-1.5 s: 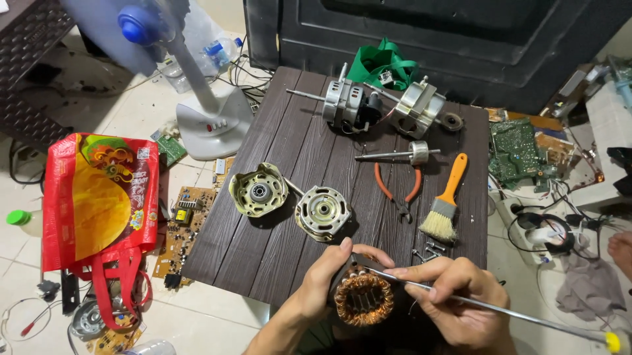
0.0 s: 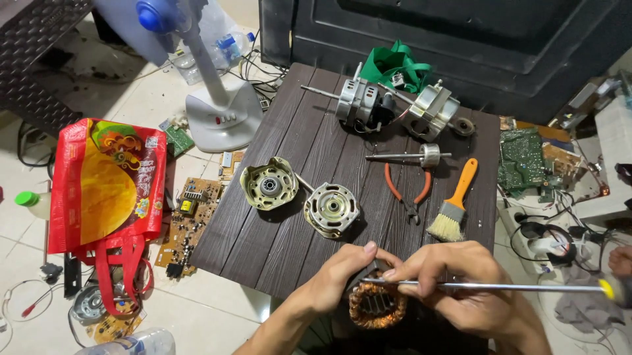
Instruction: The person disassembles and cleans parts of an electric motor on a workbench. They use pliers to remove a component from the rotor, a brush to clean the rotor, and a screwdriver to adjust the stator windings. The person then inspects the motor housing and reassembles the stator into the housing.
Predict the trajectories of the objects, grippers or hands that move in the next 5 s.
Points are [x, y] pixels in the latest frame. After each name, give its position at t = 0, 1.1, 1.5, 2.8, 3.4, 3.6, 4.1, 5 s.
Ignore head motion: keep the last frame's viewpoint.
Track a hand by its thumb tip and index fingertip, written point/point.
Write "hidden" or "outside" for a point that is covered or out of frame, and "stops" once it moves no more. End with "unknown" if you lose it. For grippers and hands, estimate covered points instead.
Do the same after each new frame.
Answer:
copper-wound stator: [376, 300] [374, 292] [359, 269] [349, 250] stops
long screwdriver with yellow-black handle: [533, 288] [546, 338] [485, 347] [413, 351] [411, 352] [414, 352] [441, 347] [424, 344]
left hand: [375, 244]/[404, 275] [364, 237]/[406, 264] [343, 217]/[393, 244] [322, 215]/[373, 225] [323, 216]/[371, 224] [323, 215]/[373, 223] [322, 215]/[371, 222] [318, 218]/[370, 221]
right hand: [405, 289]/[424, 294] [472, 315]/[487, 312] [428, 303]/[440, 315] [390, 316]/[399, 338] [386, 315]/[393, 334] [386, 313]/[397, 335] [412, 310]/[421, 329] [400, 303]/[407, 324]

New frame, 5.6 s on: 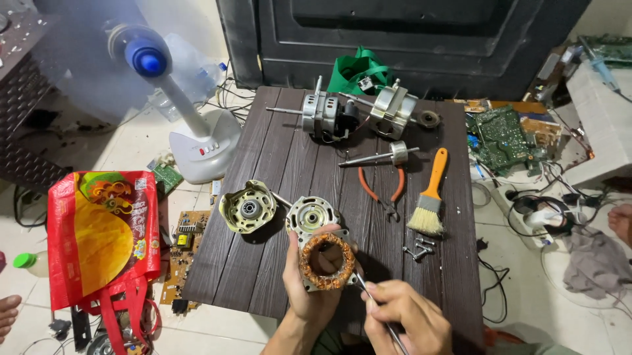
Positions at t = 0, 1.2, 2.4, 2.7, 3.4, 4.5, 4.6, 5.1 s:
copper-wound stator: [327, 260] [337, 168] stops
long screwdriver with yellow-black handle: [398, 341] [419, 295] [395, 271] [395, 270] [396, 259] [393, 251] [390, 249] [388, 244]
left hand: [291, 233]/[341, 230] [332, 142]/[338, 145] [323, 139]/[315, 164] [335, 144]/[332, 152] [324, 148]/[321, 157] stops
right hand: [366, 293]/[375, 317] [506, 283]/[507, 267] [468, 282]/[469, 253] [414, 323]/[412, 288] [425, 310]/[412, 268] [424, 305]/[413, 260] [417, 299]/[408, 257] [413, 291]/[405, 251]

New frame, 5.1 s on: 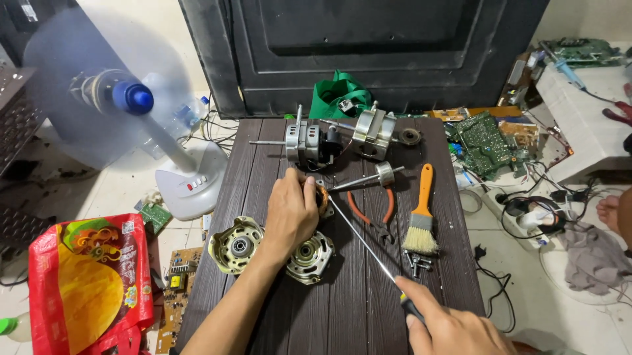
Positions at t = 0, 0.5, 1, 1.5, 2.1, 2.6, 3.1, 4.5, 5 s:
copper-wound stator: [321, 198] [322, 197] [322, 198] [322, 198] [325, 198] [320, 192] [318, 193] [288, 194] [293, 196]
long screwdriver with yellow-black handle: [385, 269] [387, 263] [384, 260] [386, 276] [387, 290] [394, 277] [397, 280] [377, 286] [377, 286]
orange-handled cutting pliers: [375, 217] [375, 217] [375, 217] [375, 217] [375, 217] [375, 217] [375, 217] [344, 198] [344, 194]
left hand: [309, 179]/[306, 187] [310, 178]/[307, 187] [310, 178]/[307, 188] [310, 179]/[310, 188] [318, 179]/[321, 178] [348, 208]/[317, 174] [338, 208]/[316, 173] [263, 184]/[292, 165] [265, 188]/[298, 163]
right hand: [417, 318]/[403, 275] [406, 304]/[393, 263] [400, 299]/[388, 259] unknown

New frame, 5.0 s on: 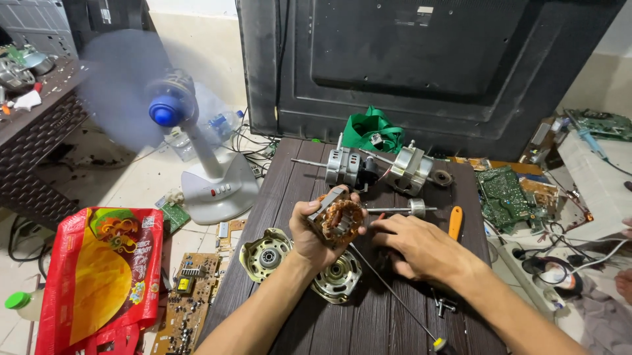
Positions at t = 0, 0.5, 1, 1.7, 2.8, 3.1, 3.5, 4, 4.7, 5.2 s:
orange-handled cutting pliers: [380, 225] [381, 252] [396, 226] [394, 225] [397, 225] [394, 226] [394, 229] [407, 231] [390, 247] [372, 236]
left hand: [314, 207]/[346, 188] [314, 206]/[344, 188] [316, 207]/[346, 188] [324, 210]/[353, 191] [328, 209]/[353, 197] [327, 208]/[354, 197] [328, 209]/[355, 195] [328, 207]/[355, 196] [320, 198]/[344, 190] [315, 196]/[338, 188]
right hand: [396, 259]/[387, 247] [384, 262]/[383, 238] [395, 219]/[382, 233] [388, 226]/[386, 223] [389, 227]/[393, 218] [386, 227]/[388, 217] [382, 229]/[386, 216] [395, 232]/[398, 233] [388, 255]/[389, 236] [368, 243]/[374, 238]

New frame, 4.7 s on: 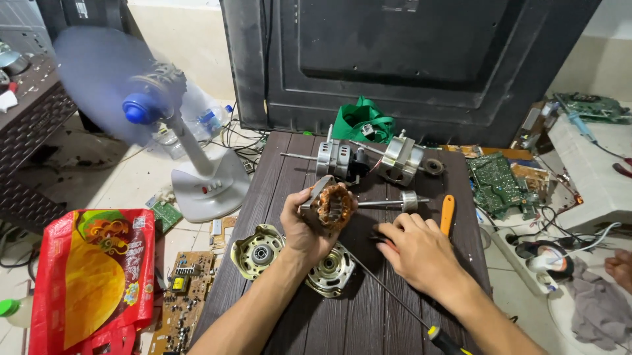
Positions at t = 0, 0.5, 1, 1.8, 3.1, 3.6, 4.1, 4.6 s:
copper-wound stator: [330, 204] [329, 203] [330, 203] [329, 202] [329, 189] [327, 192] [305, 196] [300, 202]
long screwdriver with yellow-black handle: [407, 308] [407, 308] [407, 308] [407, 308] [406, 302] [404, 302] [397, 299] [402, 308]
orange-handled cutting pliers: [382, 238] [365, 227] [380, 225] hidden [402, 254] stops
left hand: [309, 191]/[334, 182] [305, 189]/[328, 180] [306, 188]/[326, 179] [305, 191]/[328, 180] [322, 184]/[338, 178] [362, 229]/[347, 171] [326, 238]/[324, 184] [297, 284]/[268, 220]
right hand: [381, 246]/[381, 227] [360, 235]/[366, 230] [370, 229]/[373, 224] [347, 220]/[363, 229] outside/[428, 328] [431, 352]/[435, 327] outside/[437, 329] [472, 354]/[460, 339]

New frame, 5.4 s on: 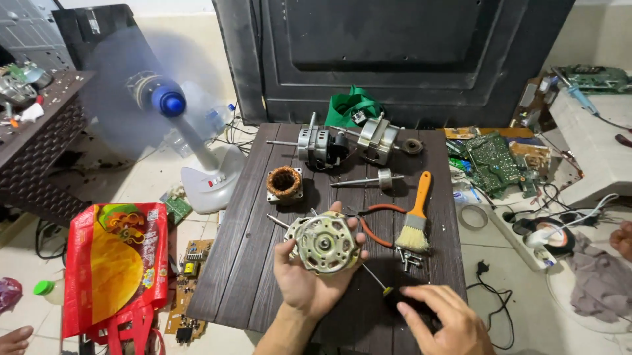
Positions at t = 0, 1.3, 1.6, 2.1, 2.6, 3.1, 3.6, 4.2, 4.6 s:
long screwdriver with yellow-black handle: [377, 280] [367, 270] stops
brass-coloured motor end housing: [325, 244] [359, 174] [360, 176] stops
left hand: [294, 239]/[338, 207] [349, 170]/[349, 165] [348, 171]/[347, 173] [349, 173]/[347, 175] [350, 172]/[350, 174] [347, 171]/[352, 173] [337, 162]/[354, 173] [337, 165]/[348, 174] [345, 167]/[350, 179]
right hand: [402, 305]/[401, 292] [349, 167]/[353, 144] [353, 171]/[361, 150] [352, 173]/[359, 156] [351, 177]/[358, 156] [352, 179]/[358, 155] [358, 178]/[364, 155] [352, 183]/[361, 154] [356, 179]/[363, 155]

